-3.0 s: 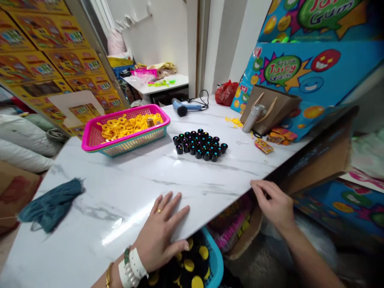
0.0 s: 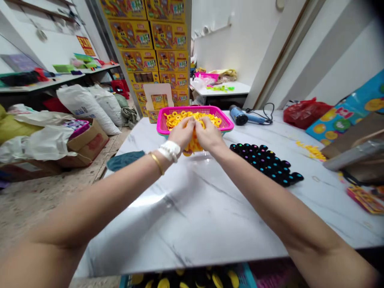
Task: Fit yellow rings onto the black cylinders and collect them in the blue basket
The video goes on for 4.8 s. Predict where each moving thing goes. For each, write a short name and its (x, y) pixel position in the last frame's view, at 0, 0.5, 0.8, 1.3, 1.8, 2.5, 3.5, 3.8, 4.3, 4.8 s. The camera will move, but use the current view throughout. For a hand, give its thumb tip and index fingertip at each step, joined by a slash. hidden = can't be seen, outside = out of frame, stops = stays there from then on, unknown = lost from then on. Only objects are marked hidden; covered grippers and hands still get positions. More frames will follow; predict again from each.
handful of yellow rings: (193, 139) (189, 169) (189, 167) (184, 163) stops
yellow ring with cap: hidden hidden hidden (225, 184) (251, 208) (269, 197) (246, 213) stops
black cylinder: (236, 159) (236, 159) (236, 159) (236, 159) (236, 159) (238, 158) (238, 216) stops
right hand: (196, 122)/(197, 126) (194, 157)/(195, 151) (205, 170)/(201, 160) (229, 193)/(222, 185) (250, 213)/(249, 207) (270, 201)/(264, 212) (245, 208)/(247, 209) (246, 208)/(250, 209) (255, 208)/(254, 210) (246, 207)/(248, 209)

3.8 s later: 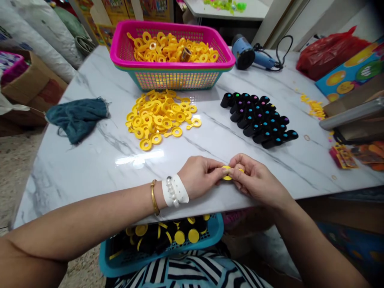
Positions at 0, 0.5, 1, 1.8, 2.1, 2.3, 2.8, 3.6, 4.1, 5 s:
yellow ring with cap: (227, 173) (226, 174) (225, 173) (187, 236) hidden hidden hidden hidden hidden hidden
black cylinder: (217, 175) (219, 176) (219, 176) (193, 241) hidden hidden hidden hidden hidden hidden
yellow ring with cap: hidden hidden hidden hidden (207, 157) (255, 166) (273, 156) (255, 155) stops
black cylinder: hidden hidden hidden hidden hidden hidden (263, 144) (244, 155) (246, 156) hidden
left hand: (229, 171)/(229, 176) (228, 182)/(230, 175) (228, 185)/(225, 175) (178, 154)/(183, 148) (206, 153)/(202, 159) (251, 162)/(244, 167) (264, 153)/(258, 143) (250, 162)/(253, 159) (249, 162)/(251, 160) (257, 157)/(250, 160)
right hand: (227, 168)/(231, 168) (237, 169)/(235, 169) (226, 167)/(228, 169) (189, 247)/(189, 236) (216, 205)/(218, 192) (255, 170)/(252, 165) (271, 155)/(268, 155) (258, 150)/(256, 152) stops

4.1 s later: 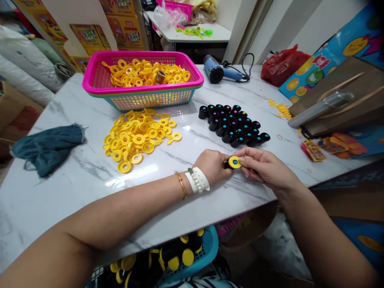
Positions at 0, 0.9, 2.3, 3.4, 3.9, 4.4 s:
yellow ring with cap: (235, 162) (234, 163) (214, 238) hidden hidden hidden
black cylinder: (227, 164) hidden (221, 239) hidden hidden hidden
yellow ring with cap: hidden hidden hidden (240, 157) (234, 176) (236, 164)
black cylinder: hidden hidden hidden (236, 141) (233, 163) (227, 164)
left hand: (231, 170)/(233, 168) (236, 164)/(232, 168) (197, 227)/(215, 239) (236, 151)/(232, 142) (236, 170)/(229, 157) (235, 173)/(236, 166)
right hand: (237, 158)/(233, 160) (235, 160)/(236, 161) (214, 234)/(213, 218) (245, 158)/(243, 144) (240, 178)/(233, 161) (241, 162)/(239, 161)

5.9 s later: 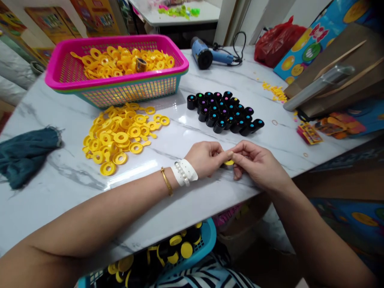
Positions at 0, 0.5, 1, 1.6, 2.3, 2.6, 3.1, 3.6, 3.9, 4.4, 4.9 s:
yellow ring with cap: hidden hidden hidden hidden (200, 172) (261, 146) (261, 134) (258, 157) (218, 178) (226, 189) (177, 205)
black cylinder: hidden hidden hidden hidden hidden hidden hidden (246, 142) (197, 166) (178, 197) (176, 201)
black cylinder: hidden hidden hidden hidden (262, 121) (262, 121) (259, 126) (259, 143) (212, 165) (195, 165) (195, 165)
left hand: (234, 155)/(225, 162) (232, 167)/(231, 157) (233, 169)/(231, 165) (177, 284)/(167, 250) (193, 171)/(189, 176) (238, 153)/(233, 150) (253, 144)/(241, 140) (251, 147)/(238, 146) (202, 172)/(193, 170) (179, 208)/(175, 191) (183, 211)/(182, 200)
right hand: (230, 154)/(230, 155) (242, 158)/(239, 156) (225, 157)/(230, 152) (180, 262)/(188, 263) (220, 183)/(220, 159) (258, 145)/(255, 132) (260, 136)/(252, 122) (254, 153)/(248, 143) (213, 172)/(202, 165) (219, 180)/(221, 178) (175, 193)/(189, 197)

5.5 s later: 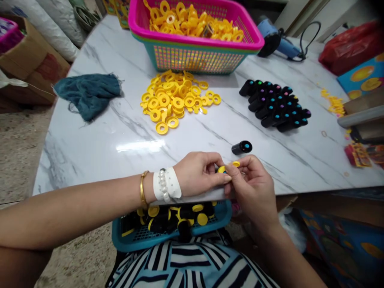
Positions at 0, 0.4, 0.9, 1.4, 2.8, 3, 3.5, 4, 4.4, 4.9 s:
yellow ring with cap: (223, 170) (225, 174) (226, 178) (214, 220) hidden hidden hidden hidden hidden hidden
black cylinder: (217, 170) (217, 175) (220, 179) (208, 208) hidden hidden hidden hidden hidden hidden
black cylinder: (242, 148) (242, 148) (242, 148) (242, 148) (208, 149) (210, 150) (209, 152) (208, 154) stops
yellow ring with cap: hidden hidden hidden hidden (217, 107) (222, 129) (215, 151) (215, 152) (216, 155) (215, 155)
left hand: (232, 181)/(223, 178) (230, 188)/(226, 175) (226, 186)/(221, 177) (206, 218)/(204, 195) (208, 156)/(208, 146) (210, 157)/(211, 147) (218, 162)/(213, 155) (220, 151)/(219, 156) (221, 150)/(221, 158) (221, 167)/(217, 153)
right hand: (227, 166)/(235, 172) (239, 168)/(233, 172) (224, 175)/(228, 172) (212, 220)/(215, 221) (216, 110)/(214, 106) (225, 127)/(218, 127) (214, 147)/(215, 147) (216, 149)/(220, 151) (216, 150)/(219, 152) (221, 153)/(222, 150)

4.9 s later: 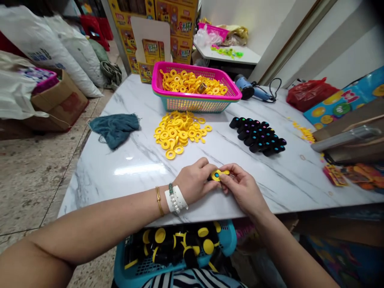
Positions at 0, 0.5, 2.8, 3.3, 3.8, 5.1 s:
yellow ring with cap: (216, 175) (216, 174) hidden (193, 206) hidden hidden
right hand: (221, 174)/(222, 170) (212, 169)/(217, 167) unknown

